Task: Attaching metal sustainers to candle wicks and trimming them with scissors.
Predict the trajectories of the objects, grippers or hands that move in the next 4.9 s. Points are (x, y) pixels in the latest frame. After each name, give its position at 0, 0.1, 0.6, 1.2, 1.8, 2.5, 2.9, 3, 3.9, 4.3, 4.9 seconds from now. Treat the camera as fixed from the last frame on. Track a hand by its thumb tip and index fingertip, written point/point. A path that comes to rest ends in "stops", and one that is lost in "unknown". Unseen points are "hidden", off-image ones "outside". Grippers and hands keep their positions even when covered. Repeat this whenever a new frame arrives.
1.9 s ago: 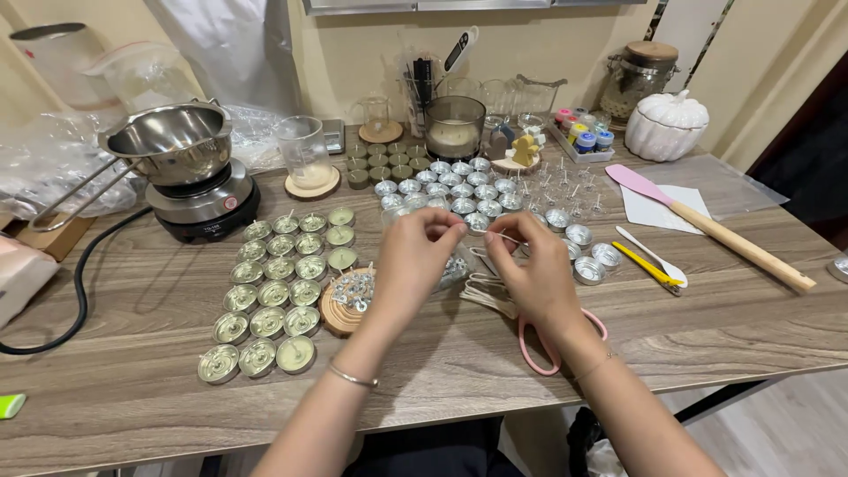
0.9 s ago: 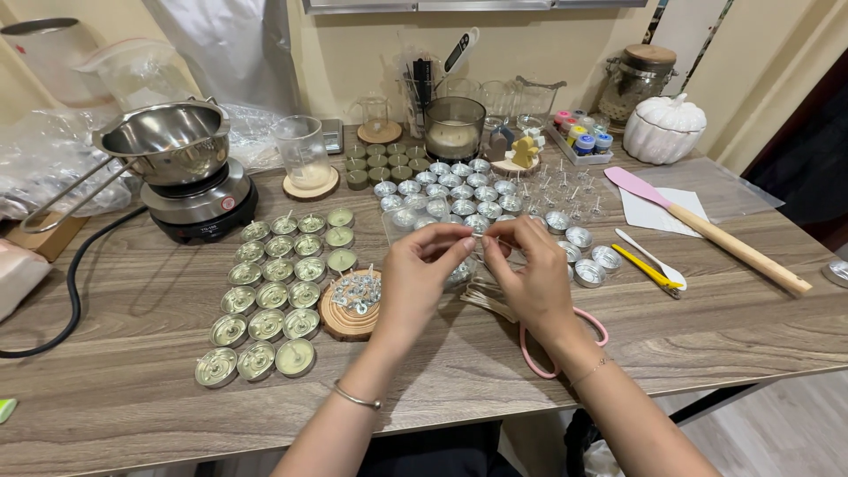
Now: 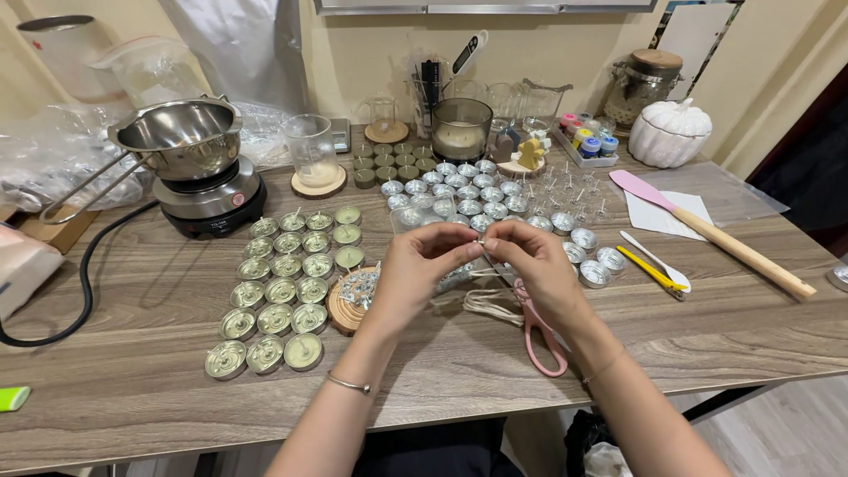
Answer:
pink-handled scissors: (531, 311) (531, 311) (531, 311) (531, 311) (531, 311) (531, 311) (537, 307) (542, 309) (482, 315) (467, 300) (445, 296)
bundle of white wick string: (492, 302) (489, 304) (488, 307) (489, 305) (485, 305) (486, 304) (486, 305) (485, 305) (463, 302) (458, 303) (449, 301)
small metal wick sustainer: (481, 241) (480, 242) (477, 243) (477, 243) (478, 248) (475, 247) (470, 244) (468, 241) (452, 226) (456, 231) (446, 229)
left hand: (477, 251)/(477, 238) (476, 251)/(477, 239) (476, 253)/(478, 242) (472, 251)/(473, 241) (470, 251)/(473, 243) (471, 254)/(471, 244) (466, 249)/(467, 242) (465, 246)/(464, 243) (447, 234)/(449, 223) (452, 237)/(454, 232) (443, 233)/(446, 226)
right hand: (490, 245)/(483, 245) (490, 245)/(482, 246) (486, 245)/(481, 248) (489, 246)/(478, 243) (493, 247)/(479, 248) (504, 253)/(498, 248) (546, 337)/(572, 305) (549, 343)/(574, 294) (490, 327)/(476, 326) (461, 304)/(464, 304) (459, 293)/(451, 318)

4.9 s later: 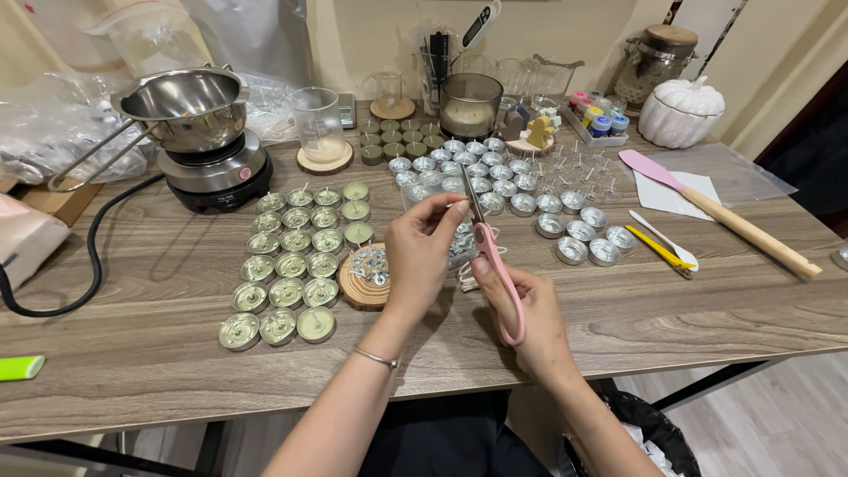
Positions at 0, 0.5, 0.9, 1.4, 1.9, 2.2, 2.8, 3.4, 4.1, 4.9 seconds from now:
pink-handled scissors: (490, 253) (550, 258) (548, 265) (559, 273) stops
bundle of white wick string: (468, 274) (484, 272) (484, 272) (484, 272) (486, 264) (488, 265) (517, 276) (517, 274) (513, 257) (513, 260)
small metal wick sustainer: (466, 201) (405, 212) hidden hidden hidden hidden hidden hidden hidden hidden
small metal wick sustainer: hidden hidden hidden hidden hidden hidden hidden (483, 199) (505, 193) (505, 197)
left hand: (463, 205)/(466, 199) (407, 216)/(404, 208) (401, 271)/(395, 271) (437, 232)/(429, 210) (477, 224)/(472, 215) (477, 220)/(471, 215) (453, 227)/(450, 225) (483, 197)/(478, 198) (497, 194)/(501, 193) (496, 202)/(498, 196)
right hand: (479, 265)/(470, 291) (561, 287)/(578, 259) (565, 295)/(581, 267) (536, 251)/(541, 232) (487, 231)/(488, 219) (491, 225)/(492, 216) (503, 222)/(504, 219) (500, 218)/(504, 213) (513, 201)/(518, 195) (512, 206)/(513, 195)

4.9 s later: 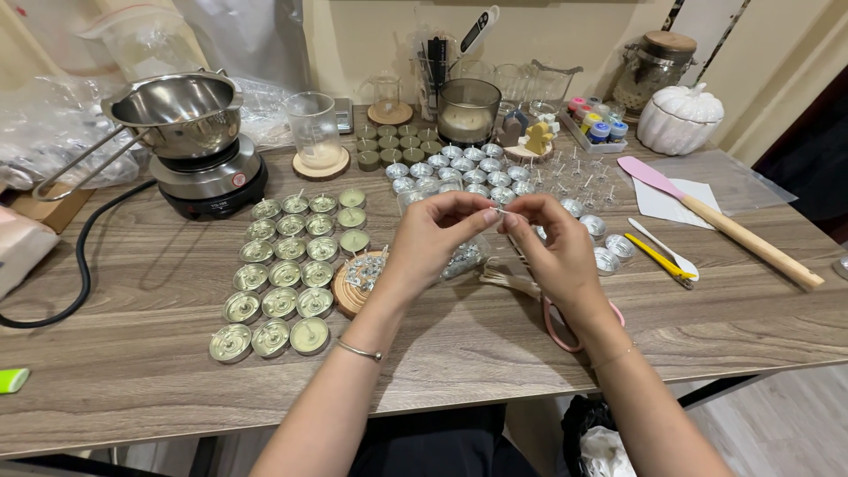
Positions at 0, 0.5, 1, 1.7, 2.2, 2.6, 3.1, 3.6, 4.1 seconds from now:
pink-handled scissors: (554, 309) (554, 309) (554, 309) (549, 279) (585, 261) (517, 286) (500, 269) (521, 277) (573, 283)
bundle of white wick string: (507, 277) (504, 281) (503, 281) (504, 284) (499, 283) (485, 282) (476, 279) (488, 280) (494, 293)
small metal wick sustainer: (500, 212) (499, 220) (497, 220) (492, 211) (475, 197) (476, 197) (486, 206) (501, 214) (367, 267)
left hand: (490, 218)/(493, 210) (493, 227)/(496, 215) (490, 228)/(494, 215) (486, 221)/(488, 211) (470, 205)/(473, 197) (469, 205)/(472, 199) (481, 213)/(485, 207) (496, 221)/(497, 215) (370, 264)/(365, 264)
right hand: (507, 221)/(508, 209) (505, 224)/(503, 217) (503, 224)/(499, 219) (557, 313)/(587, 287) (577, 302)/(561, 289) (521, 308)/(501, 317) (492, 278)/(487, 302) (510, 286)/(500, 310) (572, 295)/(596, 273)

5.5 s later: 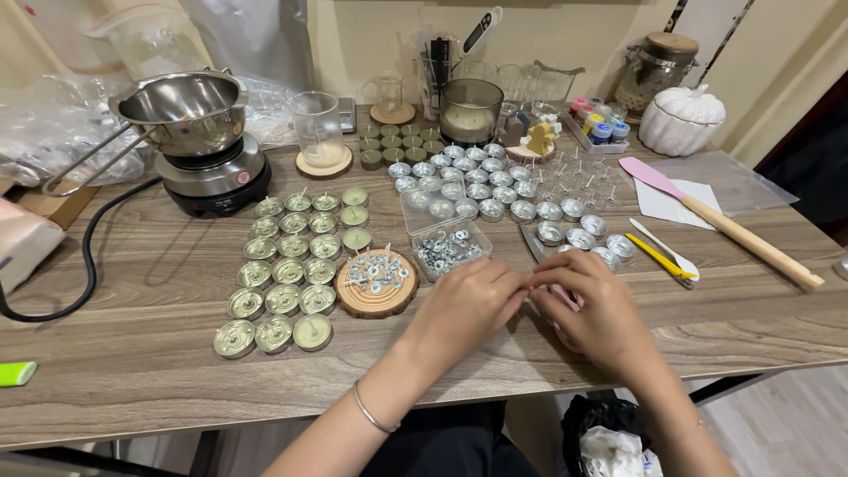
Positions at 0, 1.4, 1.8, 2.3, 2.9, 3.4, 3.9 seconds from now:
small metal wick sustainer: hidden hidden (493, 205) (503, 212) (503, 217) stops
left hand: (523, 299)/(519, 288) (454, 221)/(456, 224) (491, 207)/(490, 204) (497, 217)/(500, 211) (500, 224)/(499, 216) (496, 227)/(497, 217) (494, 230)/(496, 219)
right hand: (538, 299)/(536, 281) (515, 215)/(511, 218) (517, 214)/(517, 211) (515, 215)/(515, 213) (511, 220)/(513, 214) (511, 228)/(502, 219) (509, 228)/(501, 220)

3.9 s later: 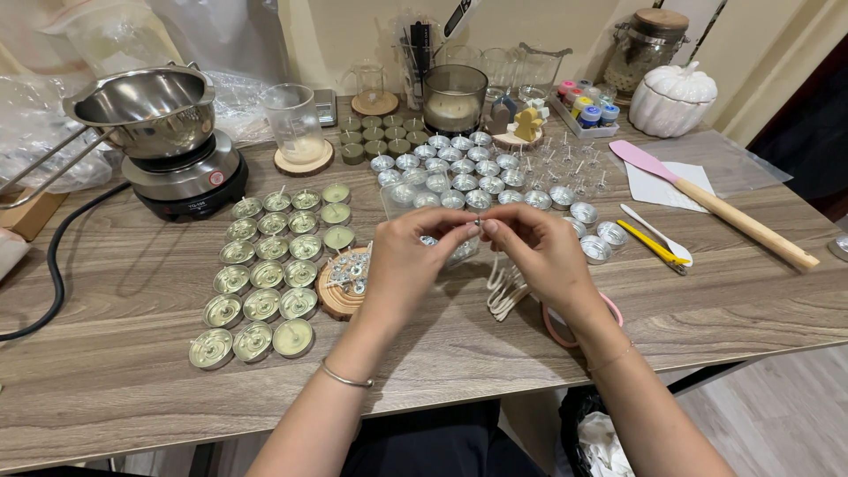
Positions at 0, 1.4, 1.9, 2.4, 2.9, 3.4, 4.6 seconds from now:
pink-handled scissors: (559, 307) (548, 273) (560, 265) (494, 301) (466, 263) (466, 264) (543, 260)
bundle of white wick string: (506, 290) (505, 287) (497, 294) (468, 292) (467, 281) (462, 293) (491, 288)
small metal wick sustainer: (478, 223) (461, 212) (445, 207) (429, 196) (440, 207) (442, 211) (388, 211)
left hand: (471, 231)/(474, 219) (457, 220)/(463, 210) (442, 214)/(448, 208) (426, 202)/(428, 198) (437, 210)/(441, 206) (439, 215)/(443, 210) (394, 212)/(389, 212)
right hand: (488, 228)/(480, 219) (554, 306)/(578, 279) (559, 288)/(547, 261) (516, 315)/(482, 329) (456, 281)/(450, 283) (458, 286)/(455, 287) (528, 279)/(524, 266)

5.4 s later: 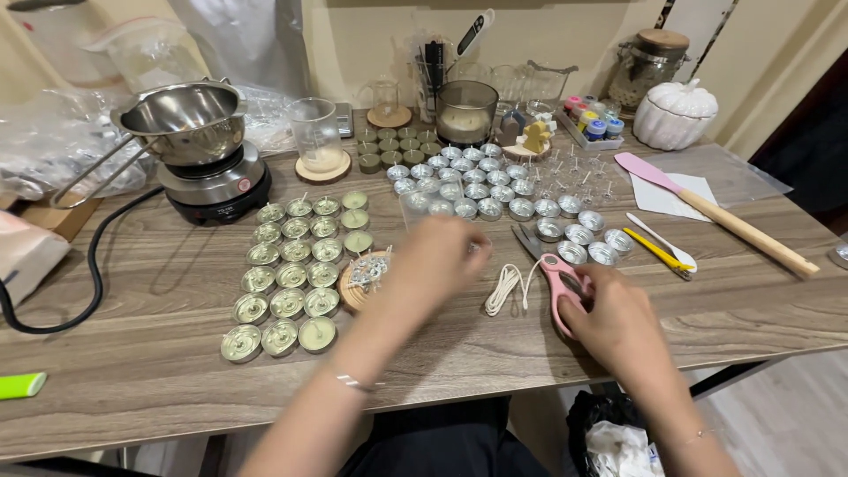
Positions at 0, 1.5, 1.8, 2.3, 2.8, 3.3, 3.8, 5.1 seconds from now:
pink-handled scissors: (555, 272) (558, 298) stops
bundle of white wick string: (506, 288) (516, 283) (531, 284) (540, 284) (541, 285) (539, 288) (534, 284) (526, 279)
small metal wick sustainer: hidden hidden hidden hidden (488, 209) (490, 216) (489, 213) (476, 225)
left hand: (486, 252)/(482, 248) (476, 221)/(475, 222) (474, 202)/(473, 203) (449, 229)/(448, 226) (483, 212)/(480, 211) (484, 216)/(490, 214) (480, 219)/(485, 209) (472, 229)/(474, 217)
right hand: (562, 298)/(579, 272) (492, 230)/(486, 227) (496, 212)/(491, 211) (506, 215)/(508, 214) (503, 216)/(501, 213) (496, 224)/(494, 219) (497, 222)/(495, 214) (485, 228)/(482, 224)

